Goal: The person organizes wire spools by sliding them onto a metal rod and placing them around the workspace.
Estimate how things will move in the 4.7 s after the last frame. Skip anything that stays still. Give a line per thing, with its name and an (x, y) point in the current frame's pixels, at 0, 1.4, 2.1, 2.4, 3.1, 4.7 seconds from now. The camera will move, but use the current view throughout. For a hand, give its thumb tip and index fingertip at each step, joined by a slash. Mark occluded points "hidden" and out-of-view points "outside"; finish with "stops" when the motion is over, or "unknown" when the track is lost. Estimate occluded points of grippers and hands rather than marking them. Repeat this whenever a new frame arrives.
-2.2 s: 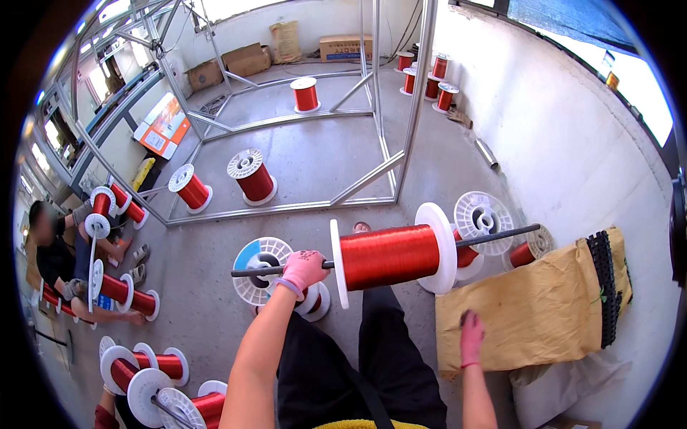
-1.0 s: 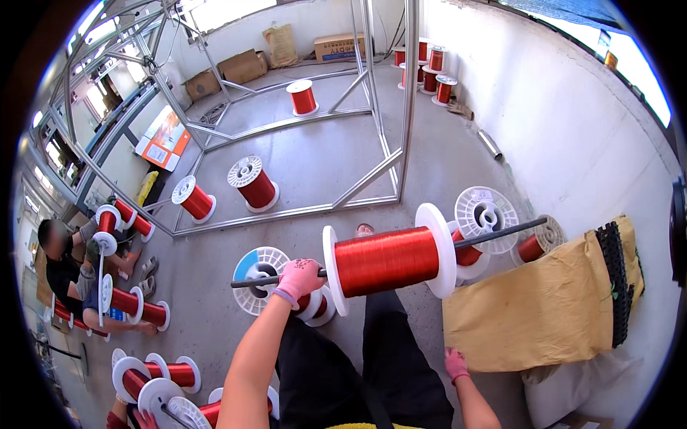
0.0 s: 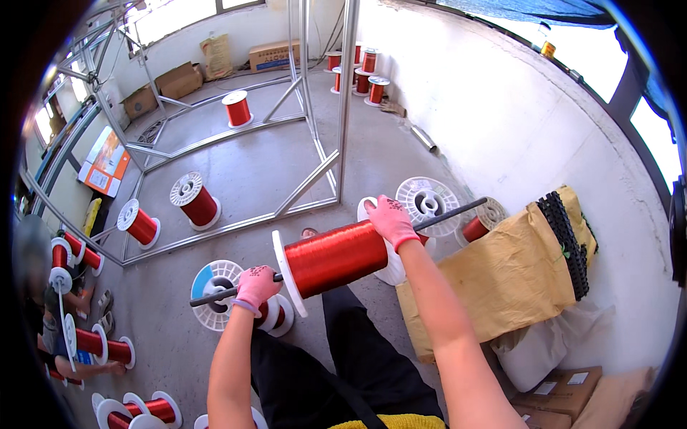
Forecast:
right hand: (368, 204)/(379, 204) (420, 305)/(422, 303) (369, 201)/(380, 203) (404, 332)/(404, 327) (417, 313)/(417, 310) (417, 327)/(420, 328)

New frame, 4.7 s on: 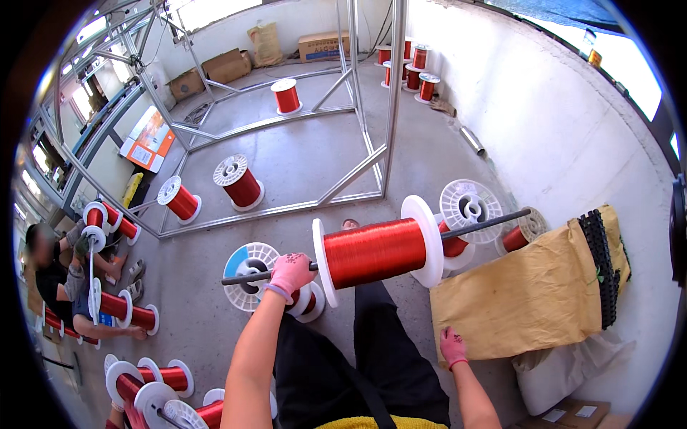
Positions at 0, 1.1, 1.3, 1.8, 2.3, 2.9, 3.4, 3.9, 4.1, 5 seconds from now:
right hand: (444, 331)/(447, 333) (428, 269)/(435, 258) (432, 346)/(434, 346) (441, 327)/(441, 324) (419, 198)/(435, 199) (408, 201)/(421, 203) (421, 233)/(431, 225) (430, 338)/(433, 340) (434, 337)/(434, 338) (413, 200)/(426, 204)

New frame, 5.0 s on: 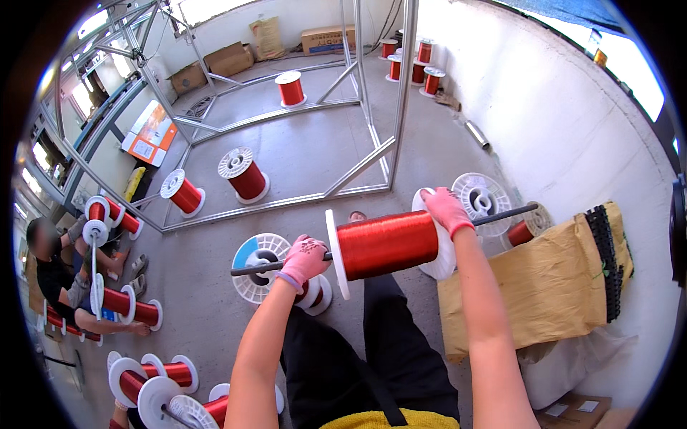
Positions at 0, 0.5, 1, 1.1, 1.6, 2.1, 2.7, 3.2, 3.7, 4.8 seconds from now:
right hand: (425, 192)/(436, 196) (441, 337)/(444, 335) (456, 297)/(455, 295) (473, 248)/(469, 247) (423, 193)/(435, 195) (441, 345)/(444, 340) (451, 313)/(451, 316) (425, 189)/(440, 188) (438, 326)/(442, 324) (434, 182)/(447, 183)

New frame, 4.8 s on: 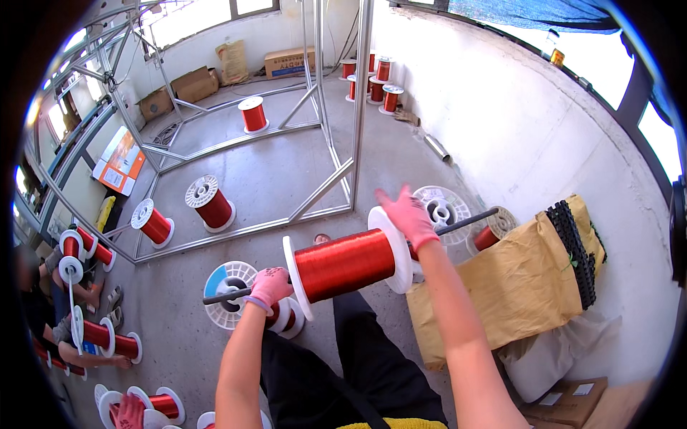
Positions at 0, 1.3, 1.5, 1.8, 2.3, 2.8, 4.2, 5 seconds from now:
large white spool of red wire: (345, 265) (349, 264) (345, 265) (347, 265) (365, 264) (349, 265) stops
left hand: (293, 285)/(287, 282) (293, 286)/(287, 284) (294, 286)/(288, 284) (296, 284)/(290, 282) (292, 286)/(285, 283) (292, 287)/(286, 284) (175, 314)/(198, 279) (292, 287)/(282, 275)
right hand: (390, 200)/(404, 200) (422, 335)/(423, 335) (435, 281)/(433, 283) (379, 207)/(395, 207) (408, 338)/(412, 333) (423, 332)/(422, 330) (380, 212)/(388, 211) (379, 210)/(387, 210)

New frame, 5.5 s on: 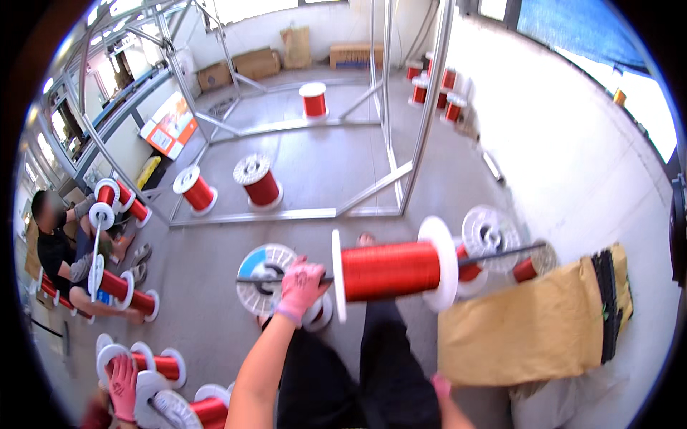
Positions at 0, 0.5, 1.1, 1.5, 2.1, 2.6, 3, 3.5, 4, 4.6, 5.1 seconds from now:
right hand: (425, 369)/(427, 363) (428, 359)/(428, 356) (453, 212)/(464, 208) (440, 259)/(451, 248) (438, 357)/(439, 356) (475, 255)/(474, 252) (435, 228)/(443, 231) (435, 358)/(437, 359) (454, 322)/(456, 319) (435, 227)/(441, 228) (429, 372)/(433, 376)

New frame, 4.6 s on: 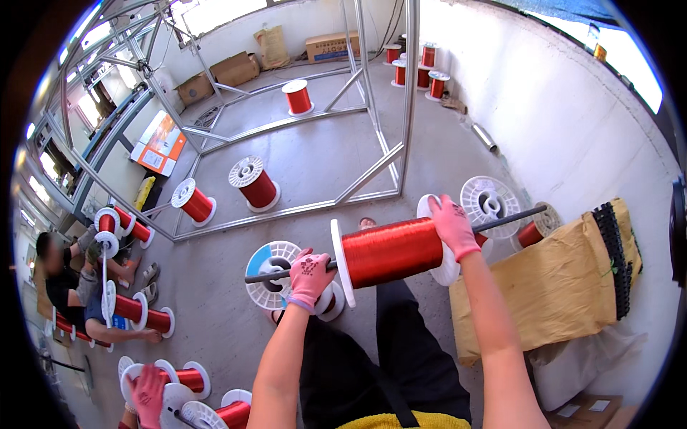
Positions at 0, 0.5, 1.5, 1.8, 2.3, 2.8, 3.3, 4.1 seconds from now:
right hand: (433, 202)/(440, 202) (447, 349)/(452, 353) (426, 194)/(438, 197) (444, 271)/(448, 264) (452, 336)/(456, 341) (470, 209)/(477, 196) (440, 234)/(449, 226) (456, 321)/(458, 323)

